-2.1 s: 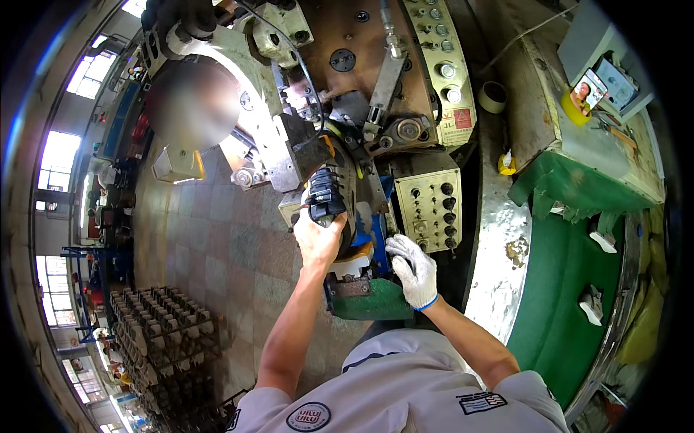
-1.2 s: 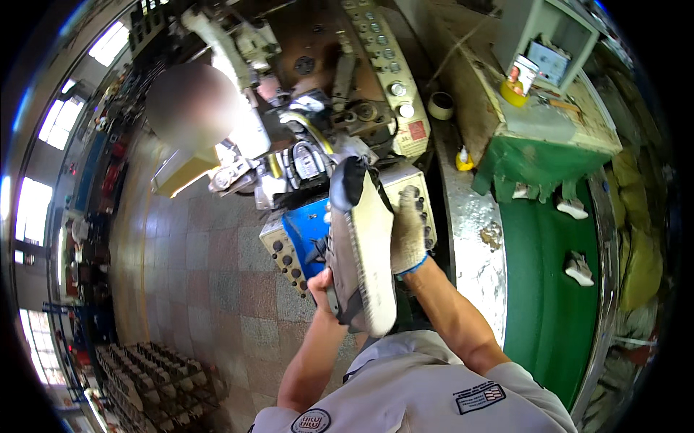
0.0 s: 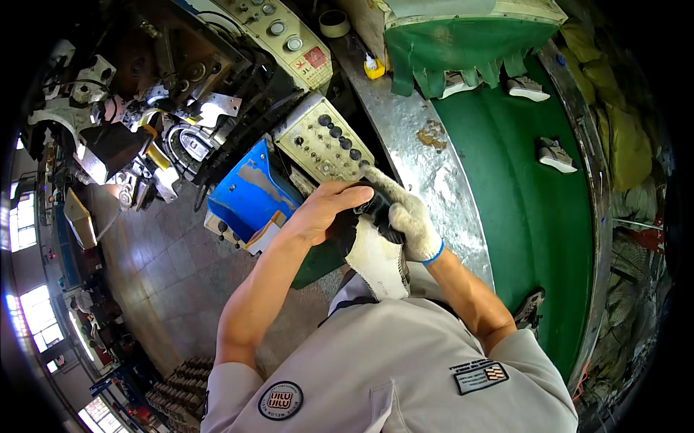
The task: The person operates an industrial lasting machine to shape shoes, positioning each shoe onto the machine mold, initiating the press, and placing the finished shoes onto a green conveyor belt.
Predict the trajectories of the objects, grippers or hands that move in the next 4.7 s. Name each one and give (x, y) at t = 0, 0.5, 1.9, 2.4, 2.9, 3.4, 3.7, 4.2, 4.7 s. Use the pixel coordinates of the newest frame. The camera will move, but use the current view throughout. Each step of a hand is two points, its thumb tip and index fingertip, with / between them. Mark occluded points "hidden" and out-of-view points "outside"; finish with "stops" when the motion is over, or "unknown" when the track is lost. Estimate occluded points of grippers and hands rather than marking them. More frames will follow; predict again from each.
grey and black sneaker on a last: (374, 240) (378, 236) (411, 224) (428, 215) (470, 197) (536, 224) (529, 225) (530, 242) (530, 242)
grey and black sneaker on a last: (556, 156) (556, 156) (556, 156) (556, 156) (556, 156) (556, 156) (556, 156) (559, 169) (434, 127)
left hand: (368, 187)/(379, 192) (380, 196)/(386, 196) (407, 195)/(401, 181) (418, 193)/(416, 178) (451, 183)/(444, 165) (440, 207)/(435, 195) (399, 209)/(394, 204) (392, 221)/(388, 217) (387, 114)/(386, 108)
right hand: (389, 215)/(369, 173) (376, 217)/(371, 175) (403, 216)/(398, 167) (426, 204)/(413, 165) (476, 175)/(463, 153) (531, 193)/(537, 194) (526, 205)/(532, 213) (554, 171)/(554, 171) (446, 152)/(430, 144)

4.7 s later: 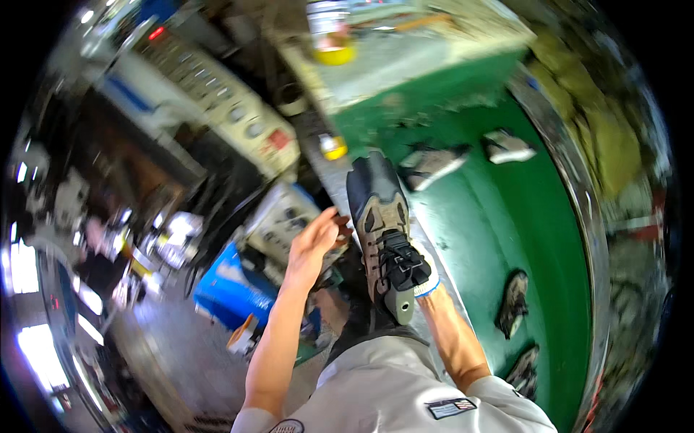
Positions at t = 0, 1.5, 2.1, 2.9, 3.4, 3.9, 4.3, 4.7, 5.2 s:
grey and black sneaker on a last: (385, 233) (193, 290) (200, 286) (211, 286) (207, 287) (184, 299) (173, 302) (172, 318) (185, 288)
grey and black sneaker on a last: (433, 166) (433, 166) (433, 166) (433, 166) (433, 166) (433, 166) (452, 189) (443, 185) (267, 266)
left hand: (332, 230)/(336, 216) (183, 294)/(178, 282) (189, 294)/(192, 284) (201, 290)/(206, 285) (187, 293)/(197, 285) (192, 306)/(181, 300) (189, 310)/(184, 311) (192, 315)/(188, 317) (195, 304)/(181, 297)
right hand: (403, 250)/(388, 240) (197, 276)/(197, 258) (199, 272)/(200, 261) (205, 270)/(206, 271) (201, 270)/(204, 270) (323, 250)/(327, 243) (448, 198)/(452, 205) (445, 187)/(448, 185) (286, 252)/(279, 246)

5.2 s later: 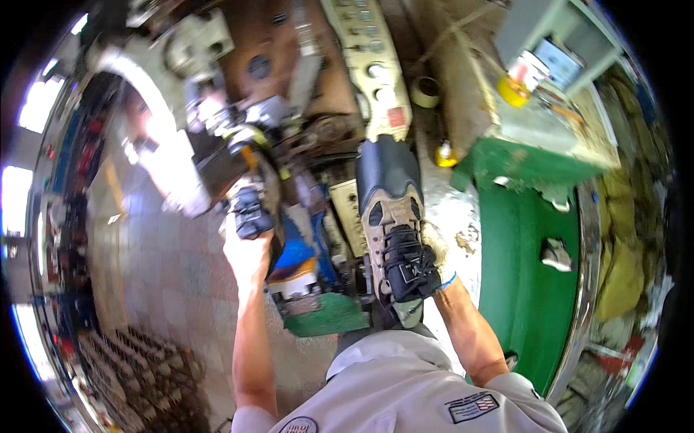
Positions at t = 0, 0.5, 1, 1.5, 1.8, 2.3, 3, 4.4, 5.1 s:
grey and black sneaker on a last: (253, 204) (275, 271) (275, 271) hidden hidden hidden (294, 271) (490, 296) (495, 335)
grey and black sneaker on a last: (395, 229) (299, 233) (281, 205) (285, 206) (288, 214) (285, 213) (303, 194) (239, 205) hidden
grey and black sneaker on a last: (556, 255) (556, 255) (556, 255) (556, 255) (556, 255) (556, 255) (556, 255) (556, 255) (553, 277)
left hand: (267, 227)/(248, 211) (257, 217)/(260, 205) (241, 196)/(241, 188) (267, 211)/(273, 203) (261, 207)/(278, 204) (251, 207)/(275, 209) (323, 283)/(300, 290) (262, 229)/(249, 220) (258, 265)/(264, 267)
right hand: (424, 227)/(402, 216) (318, 215)/(313, 206) (293, 188)/(286, 182) (296, 188)/(291, 188) (296, 191)/(290, 193) (293, 187)/(286, 194) (413, 242)/(410, 231) (502, 267)/(492, 269) (550, 274)/(546, 279)

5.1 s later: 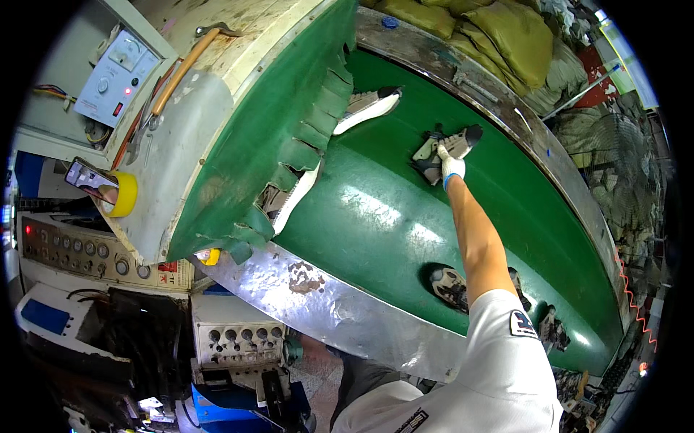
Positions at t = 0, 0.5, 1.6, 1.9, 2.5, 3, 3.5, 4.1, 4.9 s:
grey and black sneaker on a last: hidden hidden hidden hidden hidden hidden hidden (293, 383) outside
grey and black sneaker on a last: (445, 153) (333, 292) outside outside outside outside outside stops
left hand: outside (228, 428)/(225, 424) outside outside/(184, 431) outside/(189, 425) (190, 431)/(194, 425) outside/(193, 427) (293, 414)/(272, 414) outside
right hand: (439, 149)/(444, 154) (373, 282)/(342, 276) outside/(172, 425) (182, 429)/(177, 420) (182, 423)/(181, 417) (185, 418)/(187, 417) (179, 422)/(182, 421) (247, 387)/(244, 373) outside

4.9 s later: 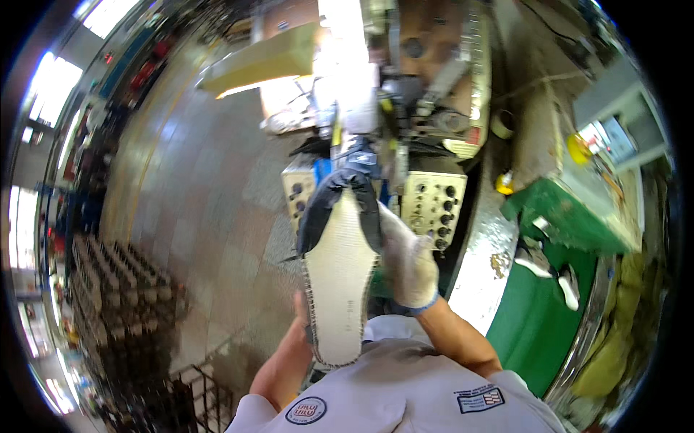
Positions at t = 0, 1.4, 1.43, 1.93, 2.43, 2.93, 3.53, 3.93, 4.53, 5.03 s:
grey and black sneaker on a last: (339, 265) (474, 326) (474, 326) (498, 373) stops
grey and black sneaker on a last: (532, 260) (532, 260) (532, 260) (529, 266) (538, 263) (418, 216) (369, 164) (368, 165) (368, 165) (367, 172)
left hand: (313, 293)/(342, 272) (535, 309)/(524, 312) (532, 307)/(521, 310) (472, 297)/(465, 297) (470, 238)/(467, 236) (387, 185)/(388, 184) (335, 145)/(334, 135) (343, 163)/(365, 167) (344, 160)/(363, 168) (346, 162)/(358, 172)
right hand: (427, 236)/(385, 205) (536, 316)/(531, 304) (535, 315)/(529, 304) (525, 267)/(523, 277) (540, 281)/(531, 260) (443, 216)/(431, 205) (393, 156)/(387, 145) (390, 157)/(384, 151) (390, 158)/(381, 158) (391, 152)/(378, 156)

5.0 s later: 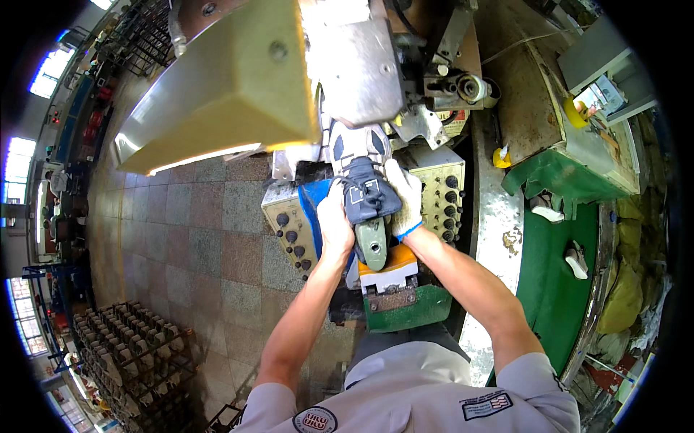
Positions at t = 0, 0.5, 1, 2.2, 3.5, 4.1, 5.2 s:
grey and black sneaker on a last: (352, 273) (362, 262) (351, 264) (535, 306) (522, 315) stops
grey and black sneaker on a last: (367, 193) (377, 205) (377, 205) (377, 205) (377, 205) (377, 205) hidden
grey and black sneaker on a last: (576, 260) (576, 260) (576, 260) (576, 260) (482, 244) (379, 203) (365, 188)
left hand: (338, 185)/(354, 192) (374, 277)/(355, 258) (363, 282)/(336, 269) (519, 284)/(512, 276) (483, 203)/(482, 200) (336, 194)/(326, 177) (340, 188)/(362, 186)
right hand: (391, 162)/(374, 169) (497, 232)/(480, 219) (480, 237)/(469, 223) (551, 277)/(545, 282) (525, 246)/(505, 229) (418, 193)/(406, 169) (393, 173)/(381, 163)

